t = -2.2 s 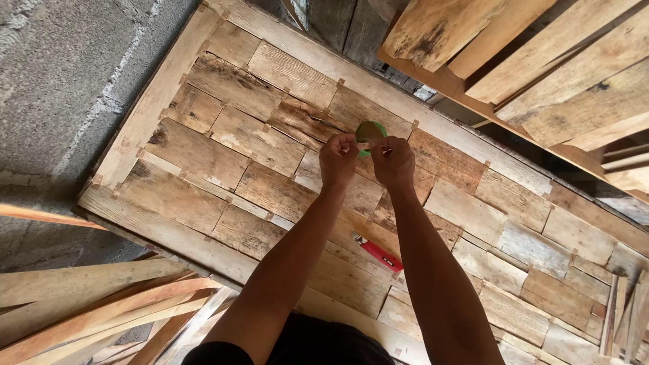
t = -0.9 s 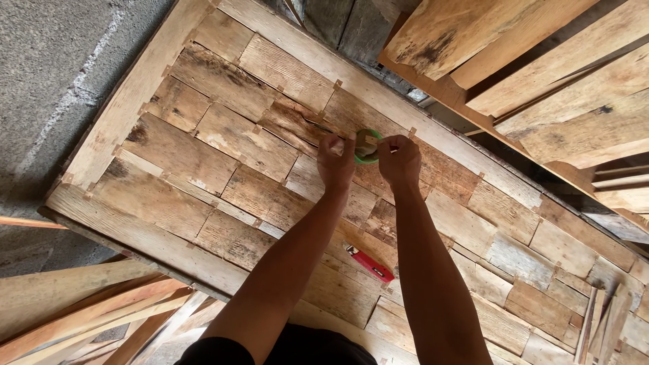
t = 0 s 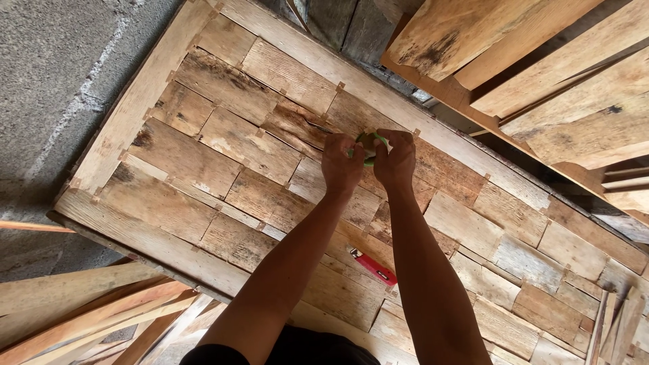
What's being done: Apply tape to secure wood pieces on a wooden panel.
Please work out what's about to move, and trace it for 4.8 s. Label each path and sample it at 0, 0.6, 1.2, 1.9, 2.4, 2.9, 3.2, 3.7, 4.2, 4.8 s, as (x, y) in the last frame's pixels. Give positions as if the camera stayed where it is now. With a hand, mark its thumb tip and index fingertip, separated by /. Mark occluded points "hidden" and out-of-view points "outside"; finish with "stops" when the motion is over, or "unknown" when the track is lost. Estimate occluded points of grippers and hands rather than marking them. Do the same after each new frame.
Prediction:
strip of brown tape: (367, 147) (366, 148) (356, 149) (351, 158) (368, 215) (422, 229) (428, 218) (425, 217) (423, 218) hidden
left hand: (358, 145)/(353, 146) (358, 147)/(355, 147) (355, 147)/(353, 149) (350, 163)/(350, 163) (365, 216)/(363, 218) (359, 273)/(355, 269) (341, 290)/(336, 285) (336, 298)/(329, 294) (326, 298)/(319, 293) (325, 298)/(318, 293)
right hand: (379, 140)/(379, 133) (377, 145)/(377, 145) (363, 140)/(384, 133) (386, 142)/(395, 139) (376, 215)/(374, 217) (429, 229)/(423, 232) (430, 219)/(429, 216) (423, 217)/(425, 217) (423, 218)/(427, 217) (429, 213)/(431, 213)

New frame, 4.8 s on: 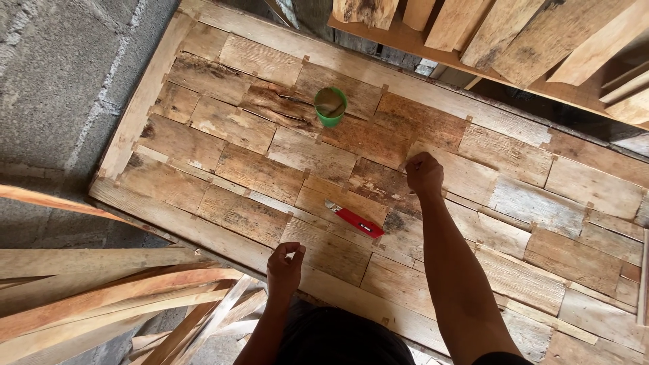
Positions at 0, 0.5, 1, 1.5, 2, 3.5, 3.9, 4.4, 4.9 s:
strip of brown tape: hidden hidden (400, 169) hidden hidden (408, 156) (408, 156) (408, 161) (408, 162)
left hand: (303, 247)/(299, 245) (302, 246)/(299, 244) (301, 244)/(298, 243) (301, 247)/(297, 247) (299, 251)/(296, 250) (333, 246)/(328, 239) (350, 236)/(343, 228) (346, 240)/(339, 232) (316, 246)/(312, 243)
right hand: (408, 162)/(410, 162) (401, 162)/(410, 164) (397, 169)/(410, 164) (424, 126)/(407, 134) (425, 120)/(409, 126) (407, 153)/(415, 157) (406, 154)/(415, 158) (405, 160)/(419, 159) (401, 161)/(418, 164)

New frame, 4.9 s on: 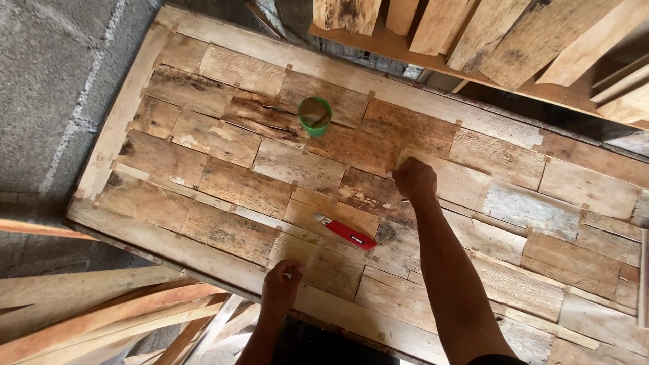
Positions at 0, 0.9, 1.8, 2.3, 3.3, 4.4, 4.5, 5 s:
left hand: (302, 268)/(299, 264) (305, 266)/(300, 265) (383, 216)/(387, 194) (389, 213)/(388, 192) (387, 237)/(386, 200) (383, 239)/(387, 199) (387, 216)/(392, 191) (390, 216)/(383, 189)

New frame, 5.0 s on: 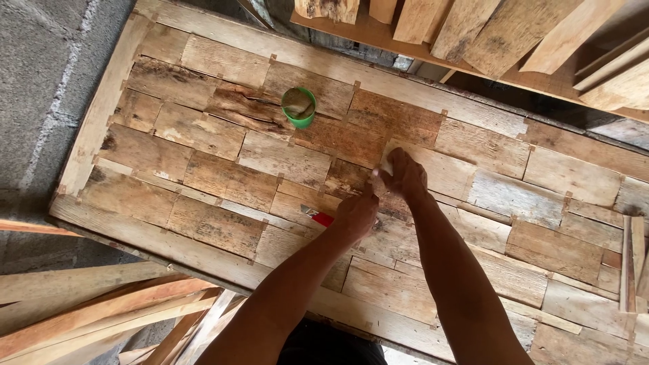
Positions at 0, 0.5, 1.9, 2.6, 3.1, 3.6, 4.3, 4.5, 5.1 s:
red utility knife: (323, 218) (332, 225) (348, 213) (288, 211) (291, 213) (289, 211) (280, 233) (288, 228) (312, 187)
strip of brown tape: hidden hidden hidden (253, 242) (251, 243) (254, 247) (249, 263) (252, 261) (283, 196)
left hand: (374, 207)/(367, 180) (362, 248)/(355, 222) (252, 283)/(247, 273) (250, 273)/(238, 242) (248, 282)/(236, 249) (255, 285)/(243, 258) (256, 291)/(243, 267) (256, 292)/(244, 267) (241, 296)/(241, 279)
right hand: (376, 176)/(390, 159) (371, 181)/(389, 159) (335, 210)/(338, 213) (265, 225)/(268, 225) (270, 223)/(274, 223) (272, 226)/(278, 228) (258, 247)/(265, 243) (267, 243)/(277, 243) (291, 196)/(298, 191)

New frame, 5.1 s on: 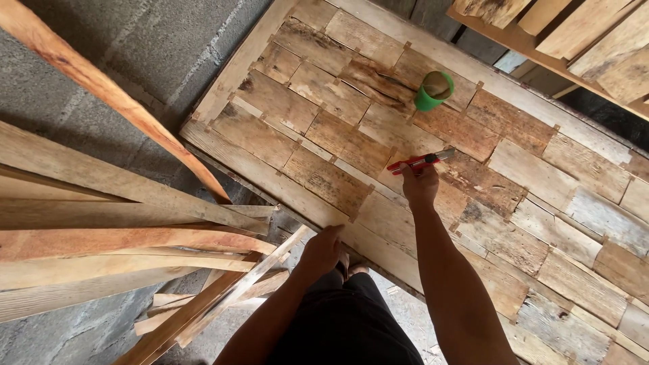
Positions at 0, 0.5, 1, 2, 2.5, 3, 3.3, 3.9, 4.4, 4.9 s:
red utility knife: (419, 161) (392, 178) (400, 179) (427, 202) (415, 208) (407, 206) (404, 209) (417, 216) (428, 224) (428, 224)
strip of brown tape: (392, 162) (366, 187) (383, 183) (393, 183) (395, 191) (399, 198) (396, 199) (399, 193) (415, 166) (432, 121)
left hand: (339, 240)/(342, 224) (359, 199)/(354, 159) (384, 191)/(380, 154) (392, 192)/(398, 179) (395, 197)/(404, 183) (394, 201)/(408, 191) (390, 202)/(405, 189) (393, 194)/(401, 186) (410, 167)/(417, 137) (414, 131)/(418, 126)
right hand: (402, 163)/(407, 161) (380, 191)/(381, 186) (391, 193)/(396, 186) (437, 205)/(433, 195) (426, 217)/(426, 202) (419, 215)/(420, 203) (414, 216)/(417, 205) (422, 220)/(429, 209) (422, 171)/(420, 167) (448, 117)/(448, 121)

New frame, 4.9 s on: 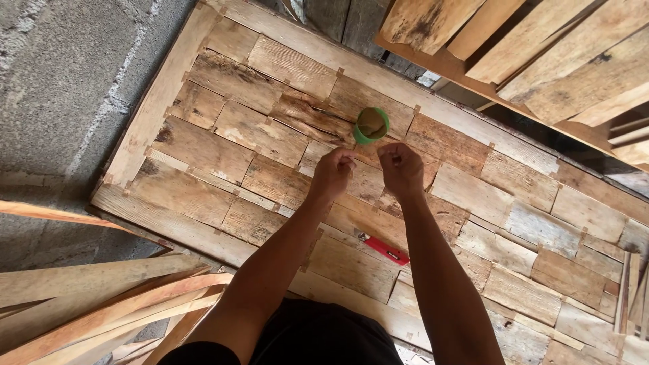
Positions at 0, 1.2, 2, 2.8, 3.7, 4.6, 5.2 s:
strip of brown tape: (366, 152) (365, 123) (365, 125) (361, 125) (356, 125) (375, 179) (469, 179)
left hand: (350, 163)/(354, 156) (358, 114)/(340, 122) (352, 117)/(341, 126) (354, 127)/(352, 130) (352, 129)/(353, 133) (372, 181)/(369, 186) (344, 268)/(338, 270)
right hand: (381, 150)/(381, 152) (375, 124)/(374, 129) (380, 123)/(379, 129) (370, 120)/(372, 123) (365, 115)/(384, 111) (383, 176)/(382, 178) (478, 177)/(474, 178)

